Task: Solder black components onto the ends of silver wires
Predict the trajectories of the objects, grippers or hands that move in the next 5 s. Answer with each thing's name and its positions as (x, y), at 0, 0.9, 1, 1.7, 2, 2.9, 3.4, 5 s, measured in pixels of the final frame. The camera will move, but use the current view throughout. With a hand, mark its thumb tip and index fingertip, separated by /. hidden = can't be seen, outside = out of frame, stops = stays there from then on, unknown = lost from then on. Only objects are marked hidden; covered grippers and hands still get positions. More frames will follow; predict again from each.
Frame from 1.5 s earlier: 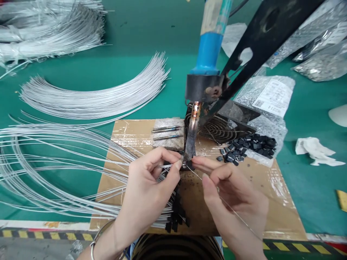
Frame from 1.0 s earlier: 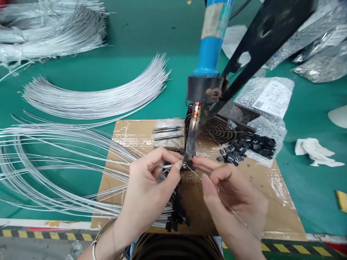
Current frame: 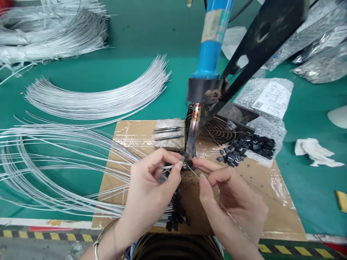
thin solder wire: (221, 204) (221, 205) (222, 206) (221, 207) (221, 207) (220, 209) (218, 208) (232, 201)
small black component: (189, 165) (189, 165) (190, 165) (188, 165) (189, 165) (189, 166) (189, 166) (180, 168)
left hand: (182, 163)/(183, 170) (182, 164)/(183, 170) (182, 164)/(183, 170) (182, 164)/(184, 171) (182, 163)/(184, 171) (181, 165)/(184, 172) (181, 166)/(185, 172) (173, 168)/(175, 175)
right hand: (199, 180)/(205, 192) (200, 179)/(204, 190) (200, 179)/(204, 191) (199, 179)/(201, 189) (198, 179)/(200, 188) (197, 181)/(199, 188) (195, 181)/(198, 186) (211, 176)/(215, 179)

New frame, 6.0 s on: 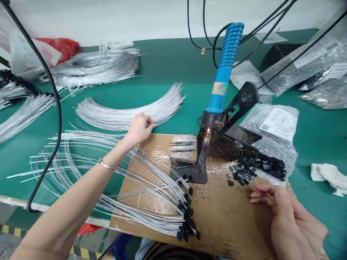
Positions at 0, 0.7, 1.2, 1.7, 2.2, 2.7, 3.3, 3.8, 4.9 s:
thin solder wire: (272, 199) (256, 214) (240, 229) (225, 219) (239, 204) (234, 220) (234, 220) (234, 216) (231, 214)
pair of silver wires: hidden (90, 139) (125, 181) (128, 177) (133, 175) stops
left hand: (156, 123)/(154, 122) (142, 157)/(138, 163) (151, 193)/(147, 202) (190, 207)/(194, 208) (194, 196)/(192, 205) (195, 196)/(192, 206) (196, 197)/(192, 209) (196, 197)/(191, 210) (195, 192)/(194, 201)

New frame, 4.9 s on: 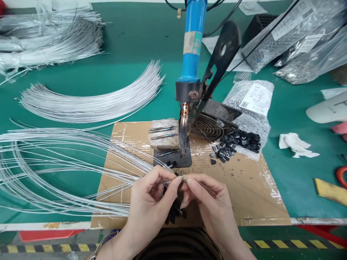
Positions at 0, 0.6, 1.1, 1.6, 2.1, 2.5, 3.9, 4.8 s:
thin solder wire: (213, 194) (213, 194) (213, 191) (213, 191) (214, 196) (230, 187) (227, 195) (223, 197)
small black component: (213, 155) (213, 155) (213, 155) (213, 155) (213, 155) (213, 155) (195, 178) (187, 179)
left hand: (178, 179)/(177, 187) (178, 181)/(181, 189) (178, 182)/(179, 191) (178, 182)/(179, 189) (178, 180)/(180, 184) (176, 177)/(178, 178) (175, 176)/(176, 181) (181, 179)/(184, 185)
right hand: (189, 181)/(183, 183) (187, 183)/(184, 186) (188, 182)/(185, 189) (189, 181)/(185, 187) (190, 182)/(184, 184) (211, 160)/(218, 161) (198, 173)/(195, 175) (189, 175)/(187, 177)

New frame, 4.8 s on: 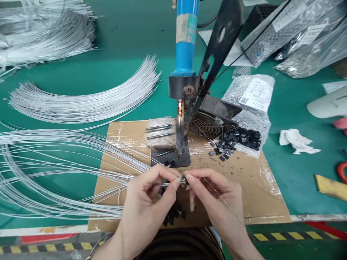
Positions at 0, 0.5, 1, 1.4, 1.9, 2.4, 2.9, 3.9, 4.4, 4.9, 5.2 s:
thin solder wire: (222, 199) (211, 180) (212, 191) (208, 192) (211, 193) (210, 193) (209, 195) (206, 196) stops
pair of silver wires: (102, 173) (102, 171) (101, 165) (101, 160) stops
small black component: (184, 181) (185, 174) (181, 166) (180, 161) stops
left hand: (179, 180)/(181, 187) (178, 174)/(178, 183) (175, 164)/(175, 172) (174, 159)/(174, 166) (174, 157)/(175, 163) (174, 158)/(175, 164) (173, 158)/(175, 165) stops
right hand: (187, 176)/(185, 179) (210, 174)/(192, 163) (201, 175)/(203, 188) (191, 173)/(194, 183) (189, 170)/(193, 180) (190, 171)/(194, 181) (189, 173)/(191, 181) (188, 175)/(190, 180) stops

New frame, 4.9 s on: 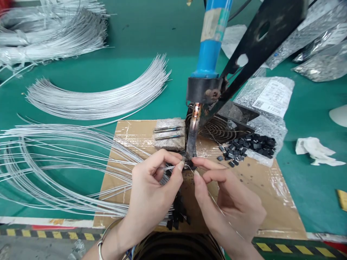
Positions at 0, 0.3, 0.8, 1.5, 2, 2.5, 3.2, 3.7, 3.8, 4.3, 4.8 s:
thin solder wire: (217, 206) (217, 205) (216, 204) (216, 204) (216, 203) (215, 203) (215, 203) (216, 203) (216, 203) (220, 202) (308, 203)
pair of silver wires: (108, 160) (109, 160) (108, 160) (108, 160) (107, 160) (107, 160) (108, 160) (107, 161) (107, 161) (107, 163) (83, 151)
small black component: (190, 165) (190, 165) (189, 165) (190, 165) (190, 165) (190, 165) (190, 165) (190, 166) (190, 166) (189, 167) (160, 168)
left hand: (182, 163)/(184, 170) (183, 163)/(185, 171) (182, 164)/(184, 172) (182, 164)/(184, 171) (181, 165)/(184, 172) (182, 165)/(185, 172) (182, 165)/(184, 173) (181, 166)/(184, 173) (181, 166)/(184, 173) (180, 167)/(182, 175) (151, 165)/(153, 167)
right hand: (197, 180)/(199, 186) (197, 179)/(199, 184) (195, 179)/(198, 183) (196, 178)/(197, 182) (196, 177)/(197, 181) (197, 175)/(196, 180) (197, 175)/(196, 179) (195, 176)/(195, 178) (196, 176)/(195, 178) (199, 177)/(203, 179) (296, 161)/(257, 157)

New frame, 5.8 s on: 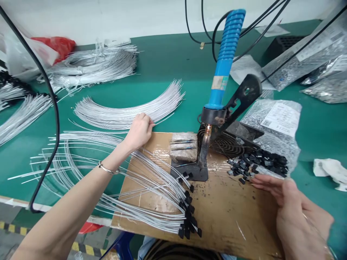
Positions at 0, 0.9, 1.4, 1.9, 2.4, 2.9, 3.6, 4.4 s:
thin solder wire: (304, 215) (239, 225) (230, 214) (228, 216) (233, 196) (233, 211) (232, 207) (232, 206)
pair of silver wires: (122, 131) (128, 178) (131, 179) (131, 174) (131, 171) stops
left hand: (153, 124)/(153, 126) (169, 190)/(162, 200) (171, 193)/(165, 202) (194, 199)/(193, 212) (191, 188)/(189, 199) (193, 189)/(192, 198) stops
right hand: (284, 176)/(261, 181) (229, 196)/(221, 205) (204, 202)/(210, 218) (203, 203)/(206, 217) (243, 185)/(213, 191) (204, 192)/(197, 188) (203, 192)/(199, 197) (205, 190)/(200, 196)

